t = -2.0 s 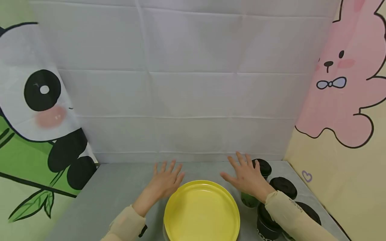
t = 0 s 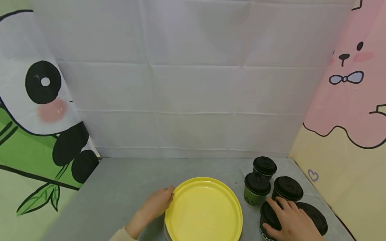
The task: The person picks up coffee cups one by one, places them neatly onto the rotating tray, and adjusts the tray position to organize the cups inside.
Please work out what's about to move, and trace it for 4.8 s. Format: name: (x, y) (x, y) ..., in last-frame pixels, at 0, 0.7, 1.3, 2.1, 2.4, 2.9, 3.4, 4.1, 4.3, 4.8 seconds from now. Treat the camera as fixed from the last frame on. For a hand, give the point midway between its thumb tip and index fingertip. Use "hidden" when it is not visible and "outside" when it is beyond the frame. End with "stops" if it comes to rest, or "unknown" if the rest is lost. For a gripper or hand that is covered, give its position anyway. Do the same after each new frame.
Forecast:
black coffee cup with black lid: (270, 220) (265, 218) (256, 213) (237, 208) (228, 211) (213, 217) (208, 224) (207, 228) stops
left hand: (169, 194) (171, 193) (171, 192) (170, 194) (171, 194) (171, 194) (171, 194) (171, 193) (171, 192) (176, 187)
right hand: (257, 212) (252, 208) (242, 204) (224, 200) (215, 203) (200, 211) (193, 220) (192, 223) stops

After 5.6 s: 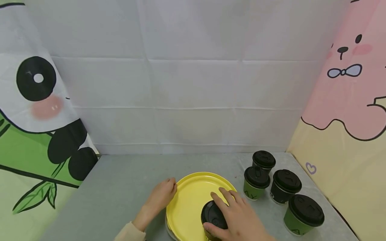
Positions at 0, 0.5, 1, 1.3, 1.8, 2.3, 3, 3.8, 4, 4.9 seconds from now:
black coffee cup with black lid: (215, 220) (225, 214) (230, 203) (230, 197) (229, 195) (229, 192) stops
green coffee cup with black lid: (303, 215) (303, 215) (303, 215) (303, 215) (301, 215) (300, 215) (288, 204) (244, 215) (238, 216) (228, 219)
left hand: (170, 187) (163, 199) (164, 217) (167, 227) (170, 228) (165, 212) (167, 200) stops
right hand: (202, 207) (229, 192) (257, 187) (277, 190) (292, 198) (290, 203) (281, 195) (230, 207) (223, 210) (213, 211)

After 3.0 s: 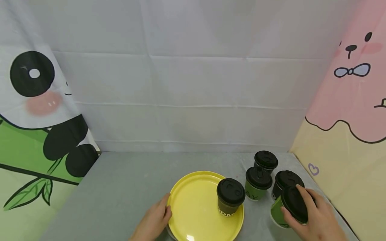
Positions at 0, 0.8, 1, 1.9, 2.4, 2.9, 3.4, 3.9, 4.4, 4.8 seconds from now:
green coffee cup with black lid: (290, 207) (245, 218) (238, 218) (228, 220) (226, 220) (223, 221) (222, 222) stops
left hand: (167, 199) (165, 199) (165, 200) (165, 200) (166, 201) (166, 201) (166, 201) (165, 201) (165, 198) (165, 191)
right hand: (283, 197) (230, 208) (223, 210) (213, 211) (210, 212) (208, 214) stops

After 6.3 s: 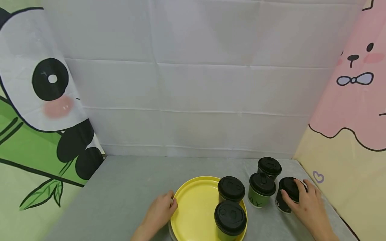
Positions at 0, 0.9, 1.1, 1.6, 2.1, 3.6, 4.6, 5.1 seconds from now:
black coffee cup with black lid: (231, 191) (225, 186) (225, 186) (223, 186) (222, 186) (215, 182) stops
green coffee cup with black lid: (230, 222) (235, 214) (235, 214) (236, 212) (238, 212) (235, 196) stops
black coffee cup with black lid: (290, 194) (291, 195) (291, 195) (292, 194) (291, 195) (280, 207) (263, 219) (253, 221)
left hand: (170, 200) (167, 214) (167, 215) (167, 219) stops
right hand: (282, 185) (283, 187) (283, 187) (284, 187) (281, 188) (269, 199) (252, 213) (242, 215)

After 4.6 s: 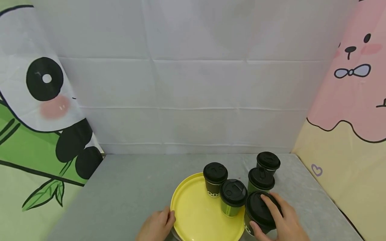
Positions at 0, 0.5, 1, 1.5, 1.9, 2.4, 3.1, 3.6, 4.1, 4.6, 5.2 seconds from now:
black coffee cup with black lid: (262, 214) (252, 216) (244, 219) (242, 216) (238, 216) (233, 216) (228, 220) stops
right hand: (251, 207) (241, 210) (231, 213) (229, 212) (226, 211) (222, 211) (215, 216) (215, 219) (216, 218) (216, 217) (257, 180)

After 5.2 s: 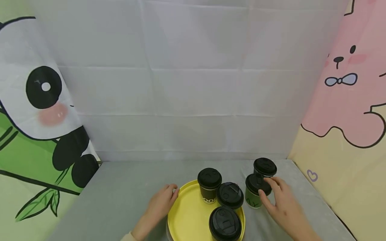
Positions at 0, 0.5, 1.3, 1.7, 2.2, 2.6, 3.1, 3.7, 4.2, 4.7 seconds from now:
black coffee cup with black lid: (209, 185) (210, 186) (202, 186) (197, 186) (193, 187) (188, 190) (184, 193) (182, 195) stops
green coffee cup with black lid: (230, 197) (230, 198) (225, 193) (222, 189) (218, 187) (212, 186) (207, 185) (205, 185) stops
black coffee cup with black lid: (225, 226) (225, 224) (231, 221) (233, 215) (233, 210) (231, 205) (228, 200) (227, 199) stops
left hand: (173, 190) (177, 189) (171, 198) (167, 206) (164, 213) (163, 221) (162, 229) (163, 234) stops
right hand: (254, 184) (249, 176) (248, 178) (248, 177) (249, 178) (248, 178) (248, 178) (254, 182) (253, 182) (251, 184)

